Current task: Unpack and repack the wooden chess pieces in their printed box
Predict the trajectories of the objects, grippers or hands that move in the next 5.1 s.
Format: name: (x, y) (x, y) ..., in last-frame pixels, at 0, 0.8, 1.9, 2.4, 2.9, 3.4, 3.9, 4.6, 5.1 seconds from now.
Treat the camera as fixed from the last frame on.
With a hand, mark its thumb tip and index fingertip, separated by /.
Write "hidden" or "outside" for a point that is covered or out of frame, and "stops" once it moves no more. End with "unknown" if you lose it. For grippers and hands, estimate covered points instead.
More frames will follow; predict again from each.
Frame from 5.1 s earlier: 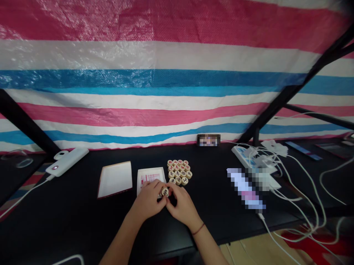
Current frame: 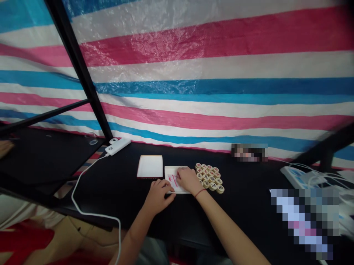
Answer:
white chess box tray: (178, 180) (178, 178) (178, 171) (178, 170) (178, 170) (178, 170) (178, 170) (182, 189) (179, 188)
folded red-printed chessboard sheet: (176, 180) (211, 202) (216, 203) (216, 203) (216, 203) (216, 203) (214, 201) (201, 192) (177, 189)
left hand: (173, 193)/(174, 193) (170, 189)/(172, 182) (171, 184)/(171, 180) (174, 192)/(176, 196) (174, 192)/(176, 196) (174, 192)/(176, 196) (173, 188)/(179, 188) (172, 199)/(176, 192) (166, 191)/(170, 187)
right hand: (179, 176)/(178, 175) (213, 205)/(212, 196) (182, 194)/(180, 196) (181, 194)/(182, 200) (181, 194)/(182, 200) (181, 194)/(183, 199) (209, 209)/(207, 199) (206, 200)/(200, 193) (176, 197)/(173, 195)

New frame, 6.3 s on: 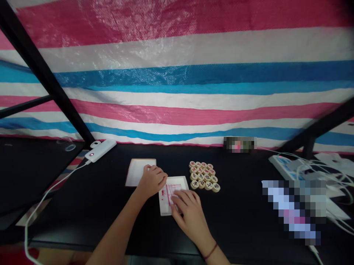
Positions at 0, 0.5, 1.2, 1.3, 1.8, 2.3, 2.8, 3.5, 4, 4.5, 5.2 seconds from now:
round wooden chess piece, red character: (192, 164) (192, 164) (185, 161) (184, 161) (166, 173) (164, 179) (161, 181) hidden hidden hidden hidden
round wooden chess piece, red character: hidden hidden hidden hidden (172, 171) (177, 169) (172, 175) (161, 180) stops
left hand: (165, 176)/(166, 178) (164, 176)/(165, 180) (164, 173)/(166, 172) (166, 172)/(168, 164) (166, 176)/(168, 171) (165, 181)/(166, 180) (165, 182)/(165, 173) (164, 183)/(165, 173) (163, 183)/(166, 179) (163, 184)/(166, 180) (168, 189)/(169, 176)
right hand: (174, 204)/(169, 201) (180, 201)/(176, 196) (189, 163)/(188, 162) (182, 161)/(181, 157) (171, 173)/(171, 169) (175, 170)/(175, 168) (170, 177)/(168, 174) (169, 179)/(162, 178) (193, 165)/(195, 163) (189, 160)/(190, 160) (174, 186)/(169, 181)

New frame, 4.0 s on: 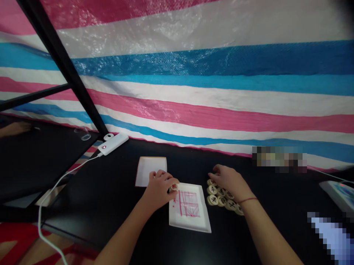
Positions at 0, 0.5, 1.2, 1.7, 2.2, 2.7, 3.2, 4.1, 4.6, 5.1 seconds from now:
white chess box tray: (189, 207) (188, 210) (189, 211) (189, 212) (190, 210) (189, 212) (188, 214) stops
round wooden chess piece, red character: hidden hidden (188, 193) (185, 192) (184, 192) (182, 192) (181, 192) hidden hidden hidden
round wooden chess piece, red character: hidden hidden hidden hidden hidden hidden (203, 189) (195, 197) (191, 198) (191, 198)
round wooden chess piece, red character: hidden hidden hidden hidden hidden hidden hidden (243, 186) (243, 186) (230, 192)
left hand: (174, 190)/(178, 185) (174, 191)/(178, 188) (180, 199)/(182, 183) (183, 196)/(184, 188) (186, 198)/(189, 185) (183, 195)/(189, 188) (188, 200)/(189, 181) (189, 200)/(193, 191) (192, 204)/(197, 193) (189, 202)/(198, 197)
right hand: (211, 174)/(213, 172) (208, 169)/(208, 168) (187, 197)/(182, 190) (190, 196)/(182, 192) (223, 174)/(218, 170) (223, 178)/(223, 174) (203, 189)/(199, 184) (197, 200)/(195, 199) (223, 190)/(216, 187) (226, 175)/(226, 173)

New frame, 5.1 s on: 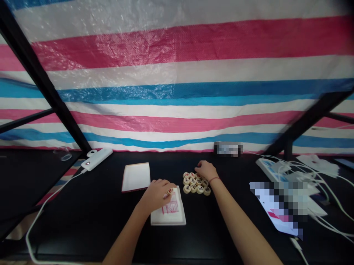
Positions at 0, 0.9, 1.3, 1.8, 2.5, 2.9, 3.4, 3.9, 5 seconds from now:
round wooden chess piece, red character: (195, 177) (176, 190) (176, 190) (174, 191) (176, 188) stops
round wooden chess piece, red character: hidden hidden hidden hidden hidden (168, 182) (158, 197) (155, 198) hidden
round wooden chess piece, red character: hidden hidden hidden hidden hidden hidden (175, 183) (178, 184) (156, 199)
left hand: (169, 195)/(175, 189) (172, 196)/(174, 186) (174, 195)/(175, 186) (176, 196)/(176, 185) (177, 193)/(176, 182) (167, 184)/(170, 173) (156, 201)/(161, 195) (155, 202)/(159, 202) (150, 197)/(157, 190)
right hand: (197, 169)/(197, 168) (177, 193)/(172, 189) (177, 193)/(174, 193) (189, 182)/(186, 183) (184, 172)/(183, 169) (168, 179)/(168, 175) (174, 186)/(174, 180) (178, 185)/(177, 182) (160, 202)/(154, 198)

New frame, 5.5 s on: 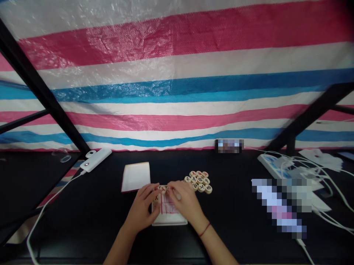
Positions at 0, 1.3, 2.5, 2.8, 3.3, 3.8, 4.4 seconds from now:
round wooden chess piece, red character: hidden hidden (186, 189) (183, 193) (168, 198) (167, 200) (166, 201)
left hand: (156, 203)/(163, 191) (158, 200)/(163, 185) (174, 191)/(172, 179) (174, 190)/(171, 179) (159, 203)/(163, 195) (158, 206)/(165, 199) (158, 208)/(162, 198)
right hand: (172, 188)/(168, 188) (187, 170)/(187, 165) (185, 190)/(184, 187) (182, 196)/(181, 191) (171, 201)/(164, 198) (170, 205)/(163, 202) (172, 206)/(165, 203)

